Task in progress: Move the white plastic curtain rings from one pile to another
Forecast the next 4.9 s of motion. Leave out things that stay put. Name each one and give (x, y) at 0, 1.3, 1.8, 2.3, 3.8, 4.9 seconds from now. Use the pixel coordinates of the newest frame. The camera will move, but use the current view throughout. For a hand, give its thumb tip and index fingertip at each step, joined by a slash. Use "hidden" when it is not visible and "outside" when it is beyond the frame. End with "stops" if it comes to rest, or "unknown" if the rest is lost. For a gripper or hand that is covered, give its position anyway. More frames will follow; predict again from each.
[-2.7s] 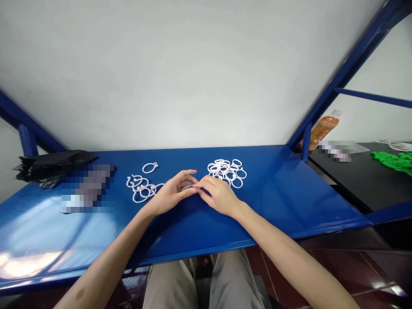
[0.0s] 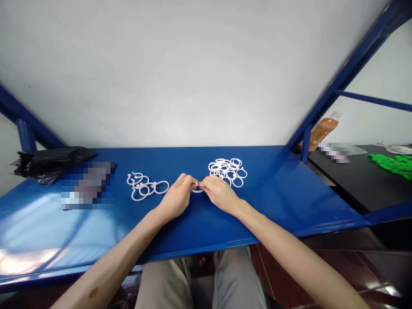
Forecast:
white plastic curtain ring: (197, 187) (235, 167) hidden hidden hidden hidden
white plastic curtain ring: (162, 187) (179, 182) (192, 185) (197, 179) (235, 172) hidden
white plastic curtain ring: (147, 189) (147, 189) (147, 189) (147, 189) (176, 180) (191, 187)
left hand: (193, 183)/(196, 187) (175, 177)/(175, 178) (191, 178)/(188, 182) (196, 177)/(199, 175) (176, 175)/(184, 174) (193, 180)/(193, 177)
right hand: (201, 186)/(199, 192) (234, 166)/(231, 168) (197, 192)/(193, 192) (203, 182)/(200, 181) (235, 171)/(236, 173) (200, 190)/(196, 187)

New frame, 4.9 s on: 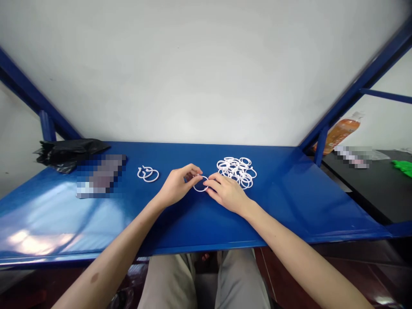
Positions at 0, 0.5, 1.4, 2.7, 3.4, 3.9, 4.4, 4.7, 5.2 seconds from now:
white plastic curtain ring: (201, 184) (208, 181) (253, 169) hidden hidden hidden hidden hidden hidden
white plastic curtain ring: hidden hidden (177, 184) (206, 181) (240, 165) (251, 167) hidden hidden hidden
white plastic curtain ring: (151, 176) (151, 176) (151, 176) (151, 176) (151, 176) (171, 177) (186, 178) (205, 182) (205, 185)
left hand: (202, 177)/(201, 174) (207, 177)/(205, 177) (172, 171)/(175, 168) (205, 176)/(205, 176) (188, 167)/(186, 164) (190, 173)/(191, 172) (184, 173)/(184, 173) (204, 178)/(202, 175) (205, 181)/(206, 184)
right hand: (208, 188)/(204, 184) (213, 181)/(209, 178) (258, 168)/(257, 169) (212, 181)/(208, 179) (238, 160)/(234, 159) (254, 162)/(252, 162) (251, 157)/(253, 154) (210, 184)/(208, 176) (210, 186)/(205, 188)

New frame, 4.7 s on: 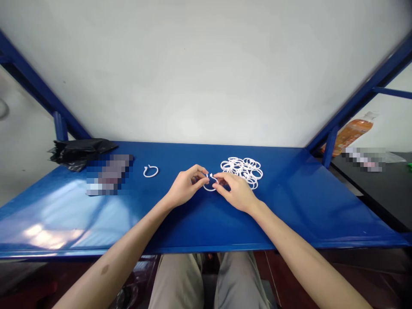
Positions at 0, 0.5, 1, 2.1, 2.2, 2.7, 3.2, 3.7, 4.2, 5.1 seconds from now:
white plastic curtain ring: (210, 183) (210, 185) (253, 158) hidden hidden hidden hidden hidden hidden hidden
white plastic curtain ring: (151, 172) (151, 172) hidden (198, 178) (205, 178) (214, 185) (212, 187) (215, 185) (213, 187) (257, 169)
left hand: (209, 179)/(207, 175) (210, 181)/(211, 184) (177, 164)/(166, 159) (193, 173)/(192, 176) (197, 174)/(194, 178) (209, 180)/(205, 186) (207, 183)/(209, 188) (210, 182)/(210, 184) (210, 181)/(209, 184) (203, 178)/(204, 178)
right hand: (214, 184)/(213, 177) (215, 187)/(209, 188) (253, 160)/(250, 159) (223, 176)/(221, 171) (214, 185)/(214, 175) (215, 181)/(214, 182) (214, 187)/(212, 191) (215, 184)/(215, 185) (212, 187)/(214, 191) (255, 167)/(253, 167)

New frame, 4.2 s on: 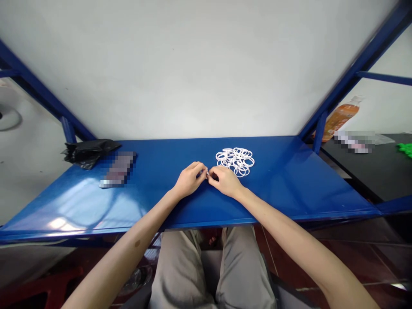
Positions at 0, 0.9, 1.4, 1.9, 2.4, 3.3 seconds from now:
white plastic curtain ring: (208, 174) (247, 157) hidden hidden hidden hidden
right hand: (209, 175)/(210, 179) (247, 155)/(246, 156) (226, 160)/(225, 160) (206, 182)/(209, 182) (206, 182)/(208, 183) (220, 165)/(218, 163)

